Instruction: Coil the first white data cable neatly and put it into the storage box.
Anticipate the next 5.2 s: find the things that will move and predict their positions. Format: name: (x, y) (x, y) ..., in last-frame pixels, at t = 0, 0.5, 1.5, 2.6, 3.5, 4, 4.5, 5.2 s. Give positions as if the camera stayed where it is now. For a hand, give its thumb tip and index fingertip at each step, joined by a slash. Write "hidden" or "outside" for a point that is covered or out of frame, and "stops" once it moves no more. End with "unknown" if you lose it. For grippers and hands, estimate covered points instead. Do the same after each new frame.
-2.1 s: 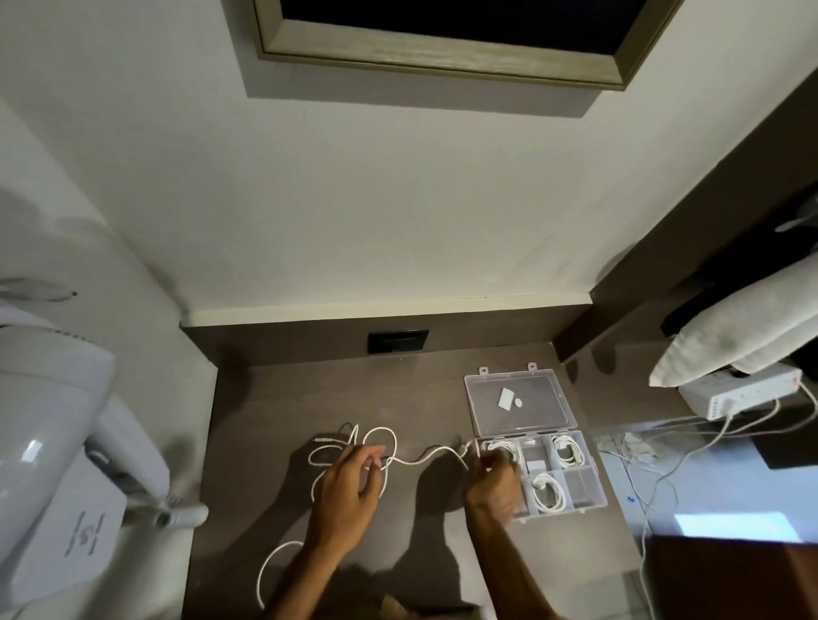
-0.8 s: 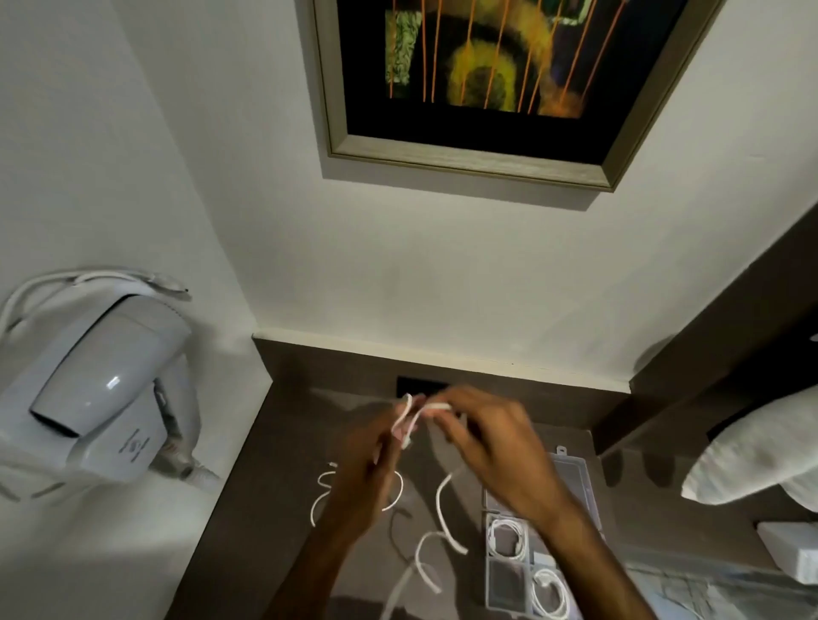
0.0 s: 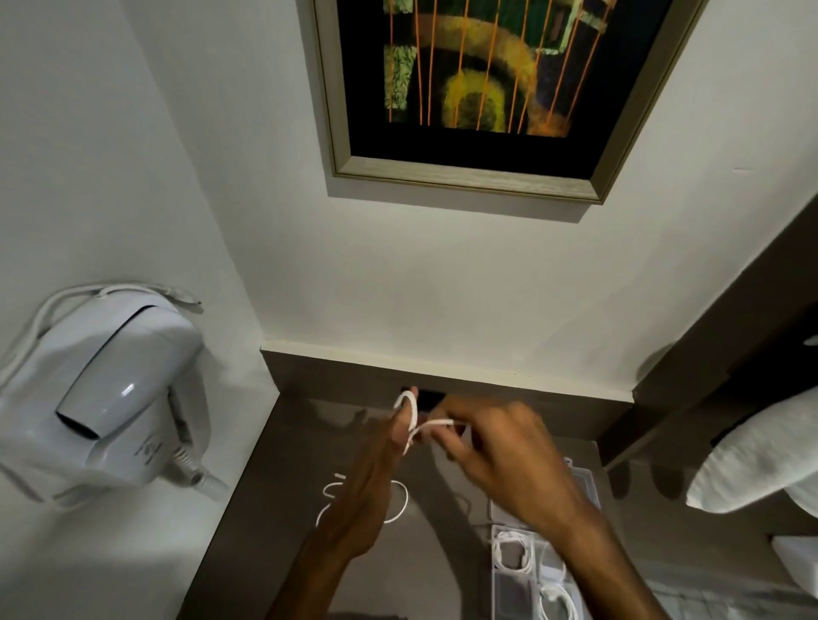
white data cable: (412, 421) (386, 409) (372, 398) (461, 417) (431, 427) (428, 436) (439, 448) (470, 489)
left hand: (418, 429)/(440, 421) (345, 388)/(405, 367) (373, 388)/(405, 381) (457, 425)/(478, 406) (437, 422)/(443, 416) (419, 423)/(429, 434) (443, 432)/(434, 397) (471, 474)/(464, 455)
right hand: (426, 431)/(424, 423) (382, 490)/(387, 501) (426, 427)/(425, 430) (465, 368)/(453, 366) (436, 431)/(428, 409) (443, 455)/(438, 422) (454, 458)/(450, 437) (480, 494)/(486, 479)

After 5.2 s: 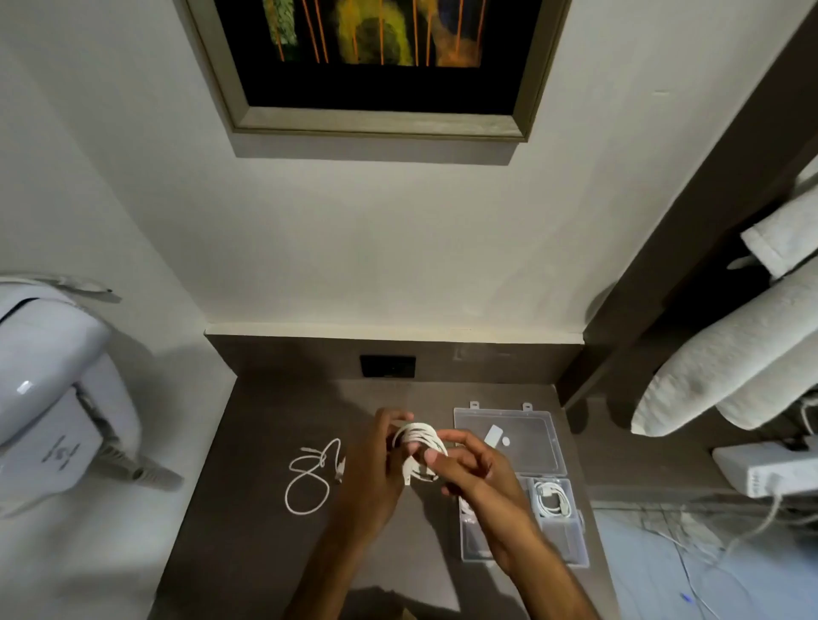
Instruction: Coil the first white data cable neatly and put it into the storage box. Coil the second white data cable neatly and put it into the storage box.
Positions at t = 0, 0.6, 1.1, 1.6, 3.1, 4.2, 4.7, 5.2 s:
white data cable: (419, 447) (478, 533) (484, 540) (482, 540) (479, 534) (482, 540) stops
left hand: (418, 433)/(412, 415) (465, 534)/(459, 524) (476, 525)/(463, 518) (471, 540)/(469, 522) (430, 529)/(434, 520) (471, 543)/(466, 515) (466, 540)/(472, 537) (375, 522)/(380, 518)
right hand: (425, 451)/(432, 436) (482, 537)/(491, 531) (491, 563)/(496, 533) (486, 580)/(488, 555) (502, 559)/(504, 542) (477, 562)/(482, 546) (492, 560)/(496, 559) (410, 499)/(402, 491)

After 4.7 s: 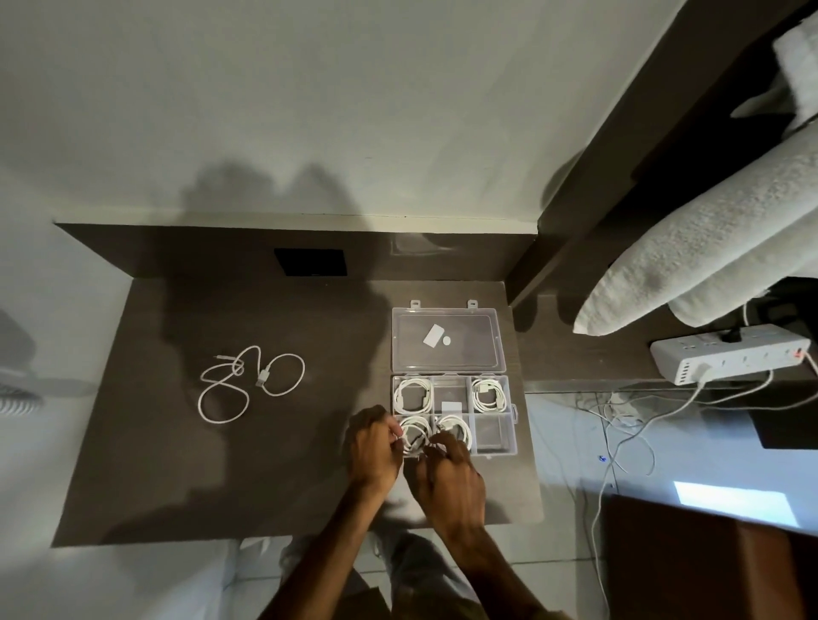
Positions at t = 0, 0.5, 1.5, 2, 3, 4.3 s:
white data cable: (247, 380) (247, 380) (162, 364) (175, 349) (105, 299) (18, 213)
left hand: (392, 440)/(398, 437) (290, 430)/(297, 425) (111, 290)/(150, 299) (89, 258)/(135, 251) outside outside
right hand: (417, 457)/(422, 455) (327, 407)/(320, 399) (171, 265)/(151, 266) (167, 234)/(134, 228) (62, 319)/(65, 334) (25, 395)/(43, 400)

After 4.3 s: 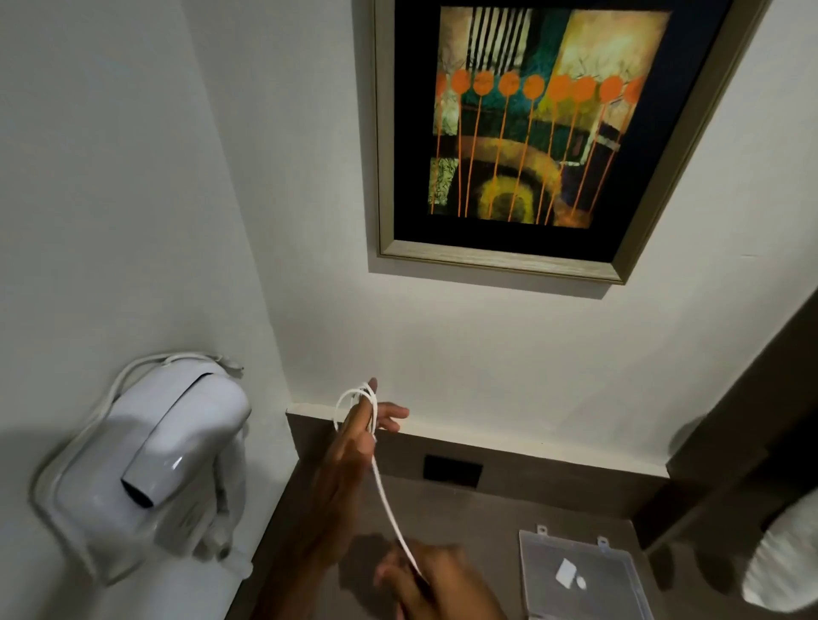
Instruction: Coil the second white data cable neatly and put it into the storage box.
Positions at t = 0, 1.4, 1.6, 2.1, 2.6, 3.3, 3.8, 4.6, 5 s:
white data cable: (367, 428) (405, 434) (434, 451) (455, 503) (454, 501) (470, 498) (522, 490) (589, 523) (643, 592)
left hand: (371, 410)/(385, 380) (391, 409)/(427, 415) (441, 447)/(469, 471) (447, 490)/(474, 497) (428, 469)/(435, 456) (452, 464)/(462, 465) (486, 500)/(498, 486) (519, 542)/(519, 518) outside/(574, 609)
right hand: (376, 558)/(369, 564) (408, 516)/(406, 522) (454, 497)/(442, 484) (460, 461)/(440, 467) (457, 483)/(438, 478) (461, 500)/(454, 493) (508, 518)/(491, 506) (541, 569)/(554, 521) outside

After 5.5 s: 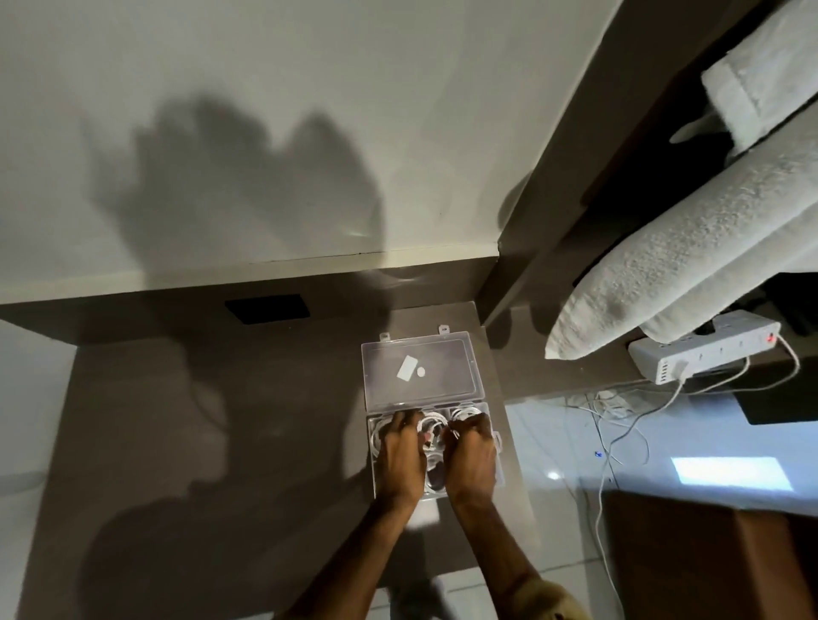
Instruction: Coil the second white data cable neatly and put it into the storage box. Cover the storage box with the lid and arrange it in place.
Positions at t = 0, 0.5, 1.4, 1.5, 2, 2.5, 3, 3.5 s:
white data cable: (433, 428) (440, 426) (429, 412) stops
clear plastic storage box with hinged lid: (433, 450) (433, 450) (433, 451) (433, 448) (427, 429) (425, 425) (425, 425) (429, 367)
left hand: (421, 437)/(425, 417) (417, 441)/(423, 423) (361, 385)/(359, 381) (346, 380)/(359, 377) (384, 446)/(378, 405) (407, 484)/(375, 426) (406, 470)/(374, 436) (396, 415)/(379, 376)
right hand: (454, 451)/(448, 438) (445, 467)/(443, 444) (492, 461)/(493, 458) (491, 464)/(492, 460) (505, 426)/(491, 431) (465, 468)/(472, 421) (464, 464)/(471, 422) (463, 407)/(477, 366)

